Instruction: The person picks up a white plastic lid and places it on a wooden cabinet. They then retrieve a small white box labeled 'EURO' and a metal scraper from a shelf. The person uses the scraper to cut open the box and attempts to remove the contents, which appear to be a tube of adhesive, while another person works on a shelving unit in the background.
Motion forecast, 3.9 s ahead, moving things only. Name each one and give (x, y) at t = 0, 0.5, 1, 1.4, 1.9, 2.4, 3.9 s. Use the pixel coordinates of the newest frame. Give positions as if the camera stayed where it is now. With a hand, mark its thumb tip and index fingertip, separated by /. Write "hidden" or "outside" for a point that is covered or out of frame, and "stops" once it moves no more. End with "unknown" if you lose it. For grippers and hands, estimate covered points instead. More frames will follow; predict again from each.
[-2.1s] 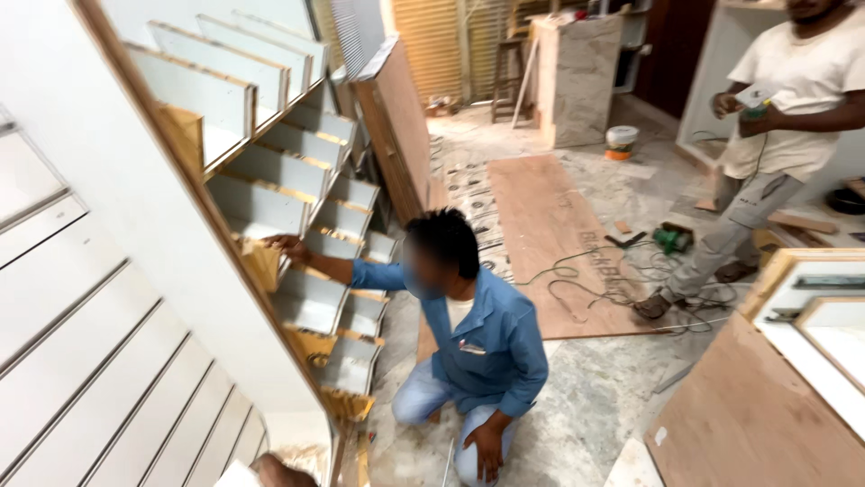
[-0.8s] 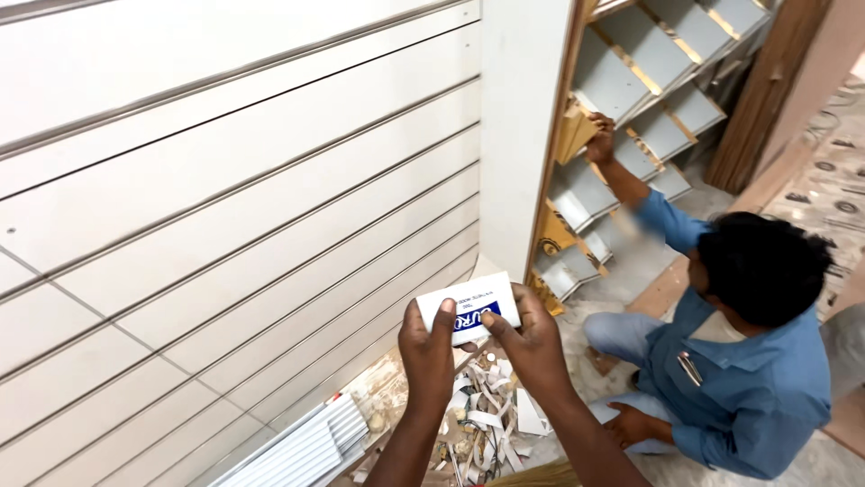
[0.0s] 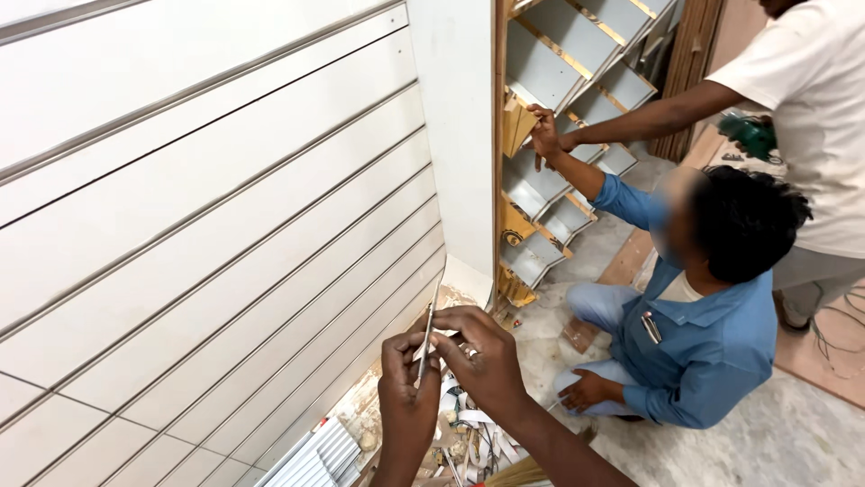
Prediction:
white EURO plastic card: (426, 345) (432, 340) (427, 338) (433, 336) (424, 341) (395, 348) (389, 375)
left hand: (431, 354)/(425, 330) (433, 357)/(428, 315) (431, 358)/(423, 318) (426, 358)/(426, 329) (422, 361)/(418, 329) (390, 362)/(401, 339) (388, 372)/(398, 357)
right hand: (435, 339)/(436, 321) (442, 329)/(443, 316) (439, 330)/(440, 321) (459, 315)/(461, 313) (428, 338)/(432, 313) (410, 367)/(408, 358) (422, 377)/(420, 364)

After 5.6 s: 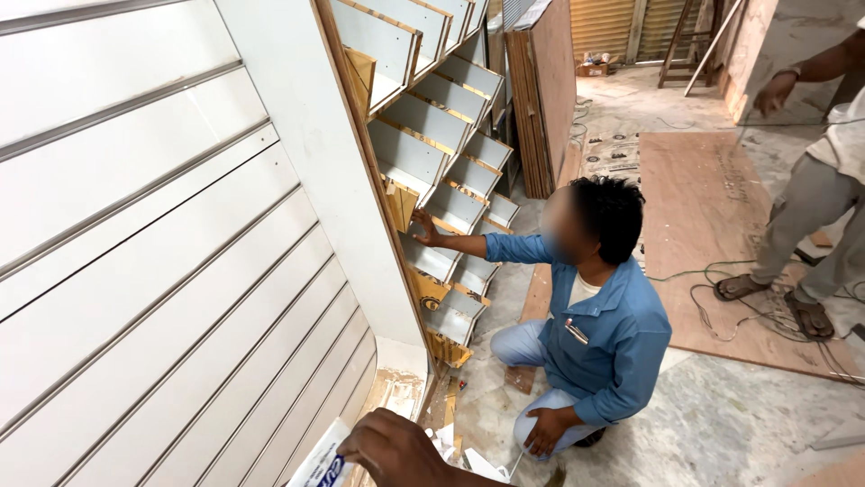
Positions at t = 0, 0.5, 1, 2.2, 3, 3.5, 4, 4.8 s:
white EURO plastic card: (322, 461) (339, 457) hidden (365, 411) (350, 435) (358, 433) (357, 440) (368, 431)
right hand: (348, 457)/(354, 453) (352, 436)/(354, 421) (336, 468)/(340, 465) (365, 378)/(362, 360) (330, 418)/(352, 410) (339, 410)/(355, 412) (341, 450)/(347, 419) (368, 439)/(372, 417)

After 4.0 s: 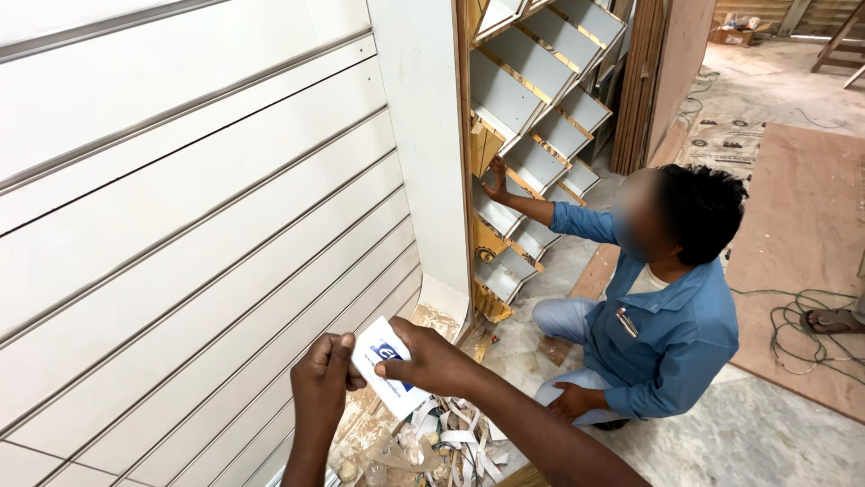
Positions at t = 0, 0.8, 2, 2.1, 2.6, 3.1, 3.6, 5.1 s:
white EURO plastic card: (389, 368) (399, 364) (410, 375) (409, 377) (413, 373) (411, 387) (411, 384) (408, 337)
left hand: (347, 335)/(356, 355) (370, 352)/(357, 354) (389, 342)/(380, 364) (391, 345)/(377, 369) (389, 358)/(391, 351) (387, 345)/(380, 377) (387, 351)/(389, 354) (393, 335)/(409, 351)
right hand: (374, 372)/(383, 347) (398, 370)/(405, 352) (394, 374)/(393, 358) (395, 376)/(398, 358) (399, 375)/(402, 360) (398, 390)/(399, 369) (399, 390)/(404, 373) (403, 325)/(404, 323)

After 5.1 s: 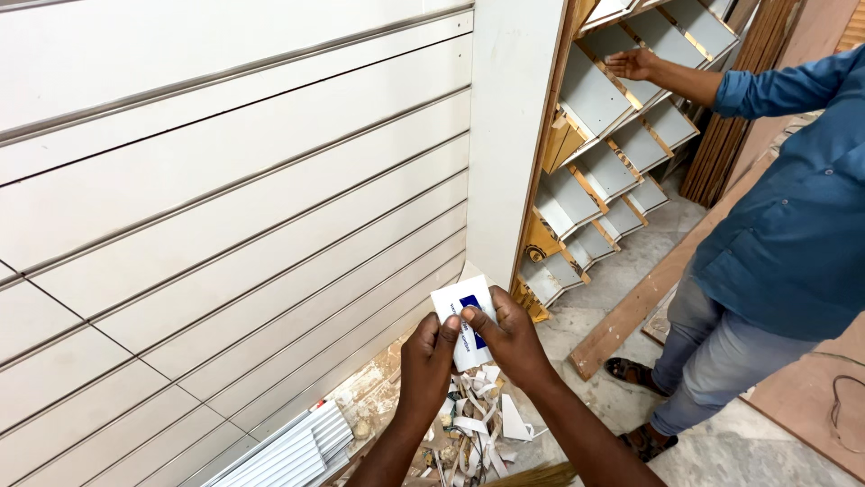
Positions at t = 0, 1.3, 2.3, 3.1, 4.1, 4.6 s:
white EURO plastic card: (468, 322) (451, 318) (431, 305) (433, 305) (431, 292) (428, 297)
left hand: (455, 317)/(465, 335) (455, 318)/(436, 294) (429, 300)/(425, 311) (398, 286)/(423, 283) (409, 294)/(426, 286) (409, 285)/(428, 283)
right hand: (467, 309)/(466, 307) (465, 311)/(458, 298) (444, 314)/(448, 302) (448, 316)/(450, 305) (445, 298)/(453, 282) (446, 322)/(444, 312)

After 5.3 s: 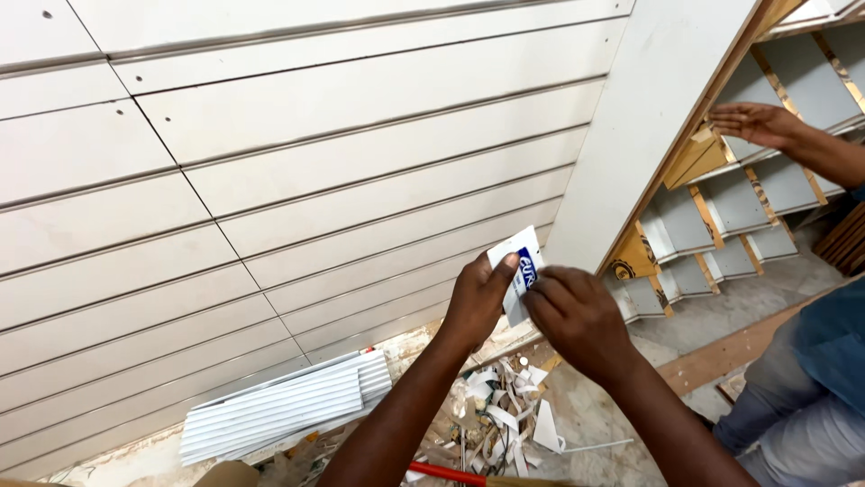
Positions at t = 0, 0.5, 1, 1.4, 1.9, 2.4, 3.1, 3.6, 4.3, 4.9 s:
white EURO plastic card: (520, 273) (473, 275) (460, 282) (461, 292) (466, 293) (465, 295) (471, 304) (483, 271) (486, 268) (478, 276)
left hand: (513, 256)/(522, 265) (472, 271)/(466, 249) (463, 281)/(462, 261) (456, 290)/(456, 271) (467, 290)/(466, 272) (462, 286)/(462, 279) (473, 293)/(468, 298) (471, 284)/(438, 269) (475, 275)/(478, 271) (452, 248)/(460, 266)
right hand: (530, 304)/(531, 292) (516, 264)/(521, 246) (480, 263)/(478, 256) (488, 266)/(484, 261) (486, 270)/(488, 265) (506, 247)/(507, 268) (504, 271)/(510, 271) (508, 281)/(512, 274) (504, 270)/(499, 269) (487, 285)/(485, 281)

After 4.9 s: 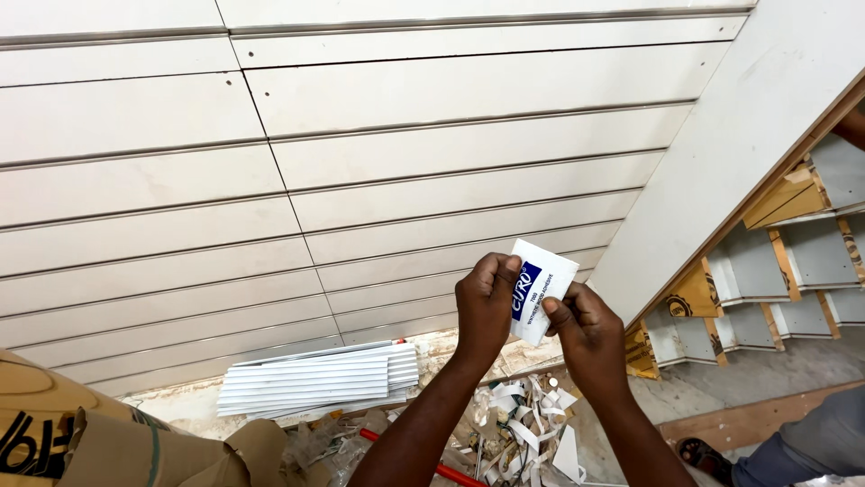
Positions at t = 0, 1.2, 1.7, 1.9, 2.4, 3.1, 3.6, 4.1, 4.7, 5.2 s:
white EURO plastic card: (537, 289) (565, 299) (578, 316) (561, 297) (566, 312) (560, 332) (572, 353) (552, 336) (552, 345) (555, 335)
left hand: (515, 258)/(519, 277) (558, 297)/(564, 299) (579, 311)/(576, 316) (555, 284)/(564, 299) (563, 305)/(558, 310) (560, 327)/(559, 325) (570, 352)/(558, 352) (564, 329)/(558, 316) (566, 336)/(573, 322) (565, 335)/(572, 317)
right hand: (545, 300)/(543, 296) (573, 309)/(575, 295) (599, 285)/(582, 304) (573, 308)/(570, 295) (573, 304)/(566, 309) (577, 312)/(583, 287) (599, 300)/(588, 325) (590, 315)/(581, 303) (593, 313)/(587, 311) (589, 317)/(586, 310)

